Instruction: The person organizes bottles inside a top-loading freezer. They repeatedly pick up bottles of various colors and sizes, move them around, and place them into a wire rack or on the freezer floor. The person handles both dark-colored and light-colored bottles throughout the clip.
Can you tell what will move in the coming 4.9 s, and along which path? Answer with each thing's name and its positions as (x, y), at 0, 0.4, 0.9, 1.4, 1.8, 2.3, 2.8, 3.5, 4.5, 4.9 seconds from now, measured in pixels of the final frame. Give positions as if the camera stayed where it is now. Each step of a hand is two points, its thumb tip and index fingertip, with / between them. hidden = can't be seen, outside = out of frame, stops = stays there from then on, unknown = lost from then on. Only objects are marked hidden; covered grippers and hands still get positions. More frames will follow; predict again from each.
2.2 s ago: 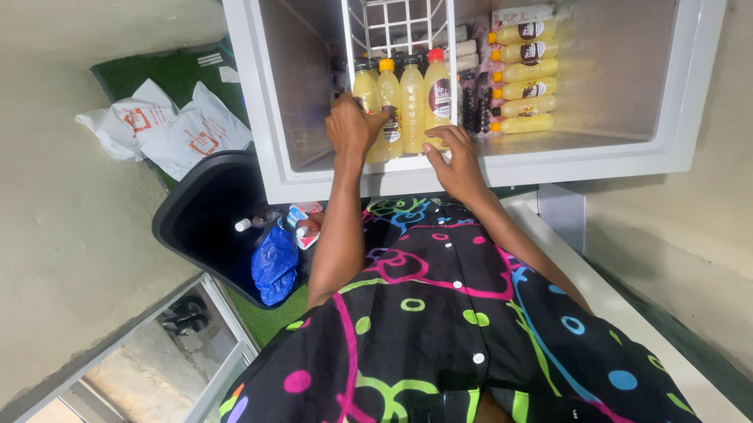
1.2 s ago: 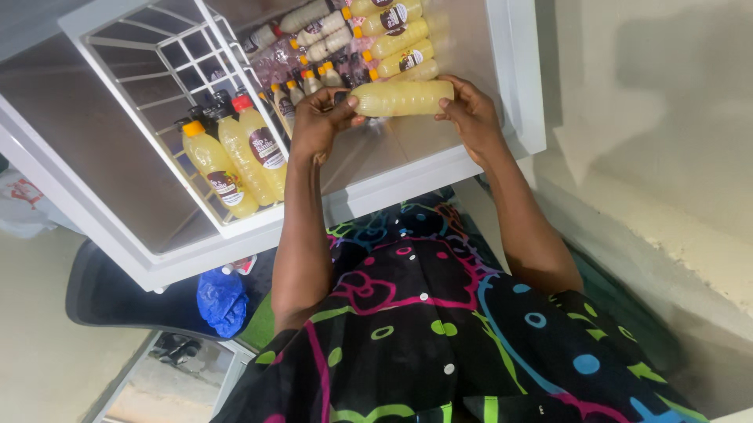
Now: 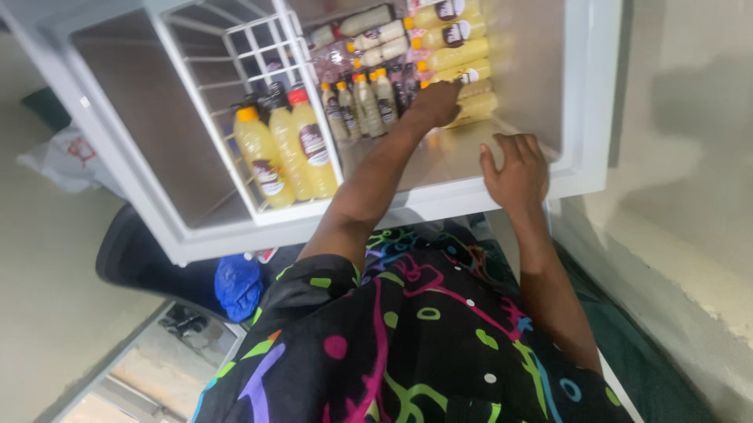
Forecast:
yellow juice bottle with red cap: (312, 142) (312, 142) (321, 143) (406, 69) outside outside outside stops
yellow juice bottle with black cap: (291, 150) (291, 150) (291, 150) (291, 150) (291, 150) (291, 150) (291, 150) (323, 118) (493, 64) (493, 64)
left hand: (454, 106)/(459, 83) (273, 133)/(262, 124) (299, 121)/(284, 117) (368, 86)/(352, 76) outside outside outside (309, 78)/(307, 63) (481, 50)/(467, 50) (463, 73)/(465, 61)
right hand: (485, 147)/(496, 138) (453, 151)/(457, 141) (318, 202)/(329, 164) (454, 142)/(470, 112) (515, 108)/(528, 92) (521, 100)/(541, 67) (514, 104)/(525, 93) (341, 153)/(344, 137) (536, 99)/(544, 87) (540, 100)/(557, 88)

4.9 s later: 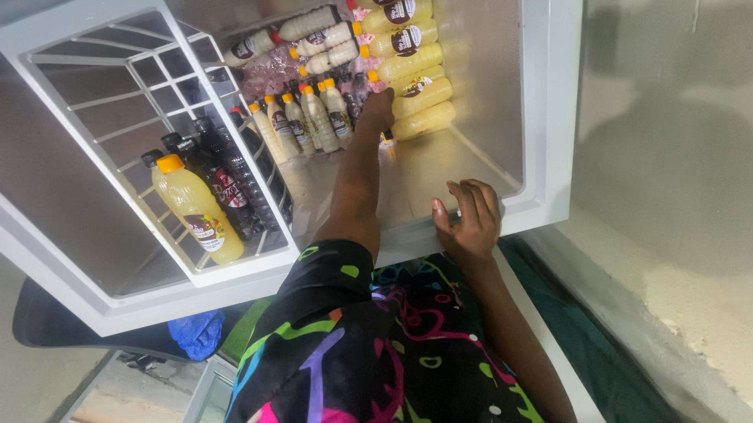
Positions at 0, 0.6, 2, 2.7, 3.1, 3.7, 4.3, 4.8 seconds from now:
yellow juice bottle with black cap: (420, 99) (394, 137) stops
yellow juice bottle with orange cap: (200, 211) (200, 211) (417, 77) (395, 117) stops
yellow juice bottle with black cap: (171, 197) (171, 197) (171, 197) (171, 197) (235, 233) (214, 359) (393, 138) (412, 85)
left hand: (390, 112)/(391, 98) (258, 177)/(239, 160) (297, 248)/(253, 243) (245, 234)/(200, 218) (205, 173)/(199, 155) (233, 335)/(219, 324) (267, 261)/(248, 255) (267, 246)/(248, 238)
right hand: (436, 196)/(451, 184) (395, 193)/(397, 183) (434, 86)/(426, 63) (385, 131)/(382, 110) (314, 253)/(306, 234) (244, 324)/(227, 297) (407, 162)/(402, 139) (409, 87)/(403, 72)

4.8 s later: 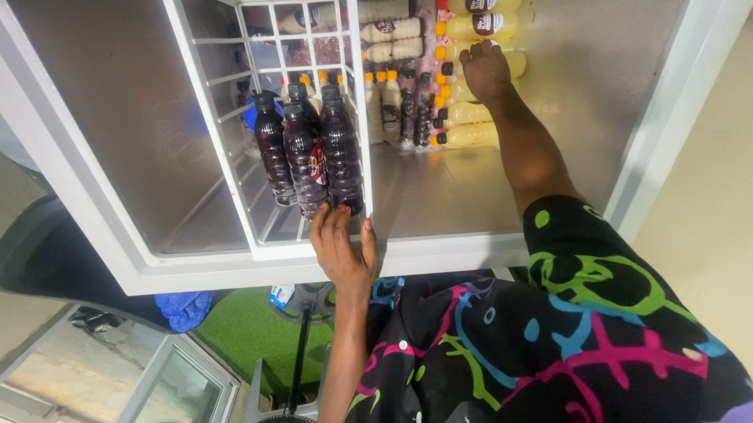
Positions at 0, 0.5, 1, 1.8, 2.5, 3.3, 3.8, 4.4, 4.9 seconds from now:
dark zobo bottle with red label: (307, 159) (307, 159) (318, 177) (390, 262) (489, 34) stops
dark drink bottle with black cap: (341, 149) (341, 149) (341, 149) (341, 149) (341, 149) (345, 183) (322, 232) (462, 224) (435, 104)
left hand: (364, 219)/(347, 209) (355, 224)/(336, 207) (300, 134)/(298, 116) (375, 283)/(354, 271) (389, 221)/(365, 208) (340, 147)/(324, 115) (318, 231)/(301, 212) (375, 288)/(350, 261) (372, 227)/(353, 216)
right hand: (472, 69)/(468, 53) (453, 91)/(452, 65) (425, 241)/(416, 217) (395, 260)/(396, 230) (493, 42)/(489, 14) (434, 190)/(427, 162) (384, 272)/(382, 241) (448, 234)/(471, 201) (424, 115)/(431, 106)

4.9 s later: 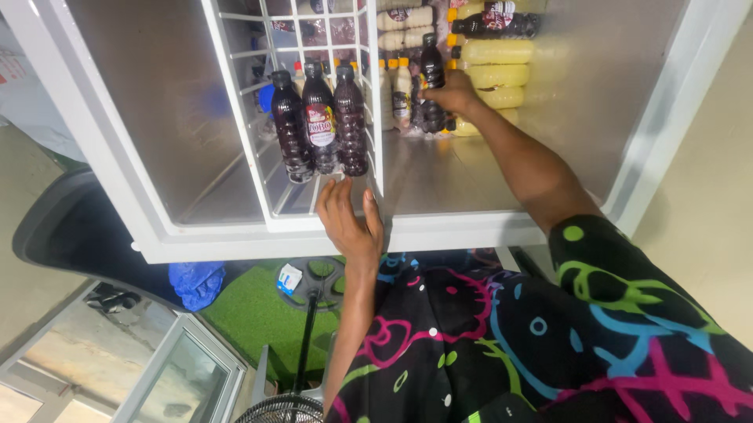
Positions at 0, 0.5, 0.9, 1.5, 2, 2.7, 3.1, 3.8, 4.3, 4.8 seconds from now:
dark drink bottle with black cap: (432, 85) (426, 120) (425, 110) stops
left hand: (366, 190)/(348, 178) (390, 194)/(370, 183) (391, 195)/(373, 183) (391, 194)/(374, 183) (396, 192)/(380, 180) (399, 186)/(381, 175) (399, 187)/(381, 174) (391, 182)/(375, 173) (392, 181)/(375, 172) (383, 193)/(368, 180)
right hand: (420, 96)/(428, 88) (393, 115)/(401, 111) (409, 110)/(421, 102) (407, 124)/(412, 103) (393, 127)/(393, 118) (392, 94)/(393, 95) (388, 126)/(388, 125) (389, 125)/(387, 124) (389, 128)/(385, 124) (408, 96)/(402, 88)

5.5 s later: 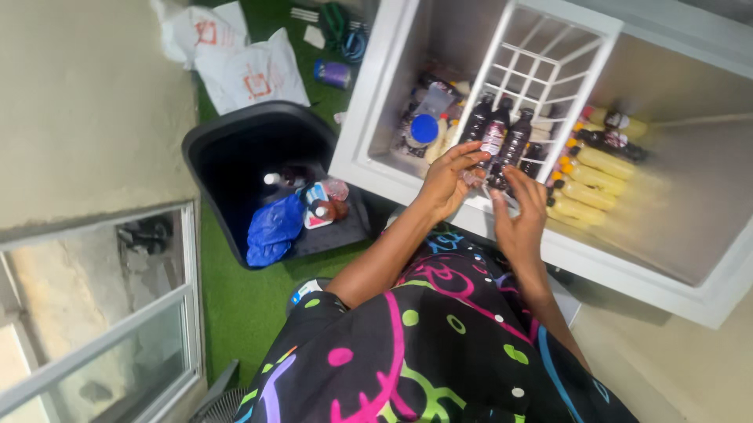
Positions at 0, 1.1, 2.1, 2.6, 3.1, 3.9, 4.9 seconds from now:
dark drink bottle with black cap: (475, 125) (475, 125) (475, 125) (411, 119) (414, 125) (530, 139) (520, 133)
white wire freezer basket: (535, 106) (535, 106) (535, 106) (535, 106) (535, 106) (483, 73) (472, 85)
left hand: (475, 158)/(479, 144) (312, 210)/(309, 210) (394, 137)/(391, 128) (431, 88)/(429, 77) (421, 135)/(422, 120) (450, 148)/(442, 129) (419, 144)/(402, 122)
right hand: (493, 191)/(503, 173) (511, 212)/(519, 201) (499, 190)/(499, 183) (511, 188)/(513, 181) (529, 182)/(536, 167) (504, 136)/(511, 135) (567, 87)/(565, 85)

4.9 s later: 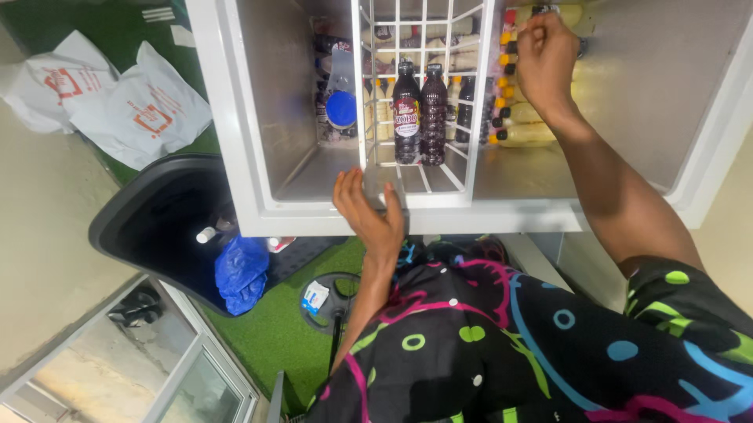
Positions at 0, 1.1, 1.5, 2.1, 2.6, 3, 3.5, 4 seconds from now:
dark drink bottle with black cap: (433, 115) (565, 114) (499, 80) (503, 88) hidden hidden hidden hidden
dark zobo bottle with red label: (406, 114) (406, 114) (406, 114) (406, 114) (406, 114) (443, 101) (560, 127) (395, 86)
white wire freezer basket: (418, 88) (425, 81) (428, 61) (469, 38) (460, 66) (461, 78) (557, 91) (556, 54)
left hand: (386, 185)/(359, 170) (390, 162)/(367, 145) (403, 145)/(377, 130) (419, 120)/(396, 112) (417, 149)/(394, 135) (409, 168)/(399, 143) (484, 169)/(480, 147) (409, 91)/(395, 79)
right hand: (522, 42)/(519, 39) (623, 120)/(637, 109) (498, 72)/(503, 62) (468, 66)/(469, 62) outside/(563, 1) (432, 107)/(463, 82) (539, 134)/(577, 93) (503, 122)/(510, 98)

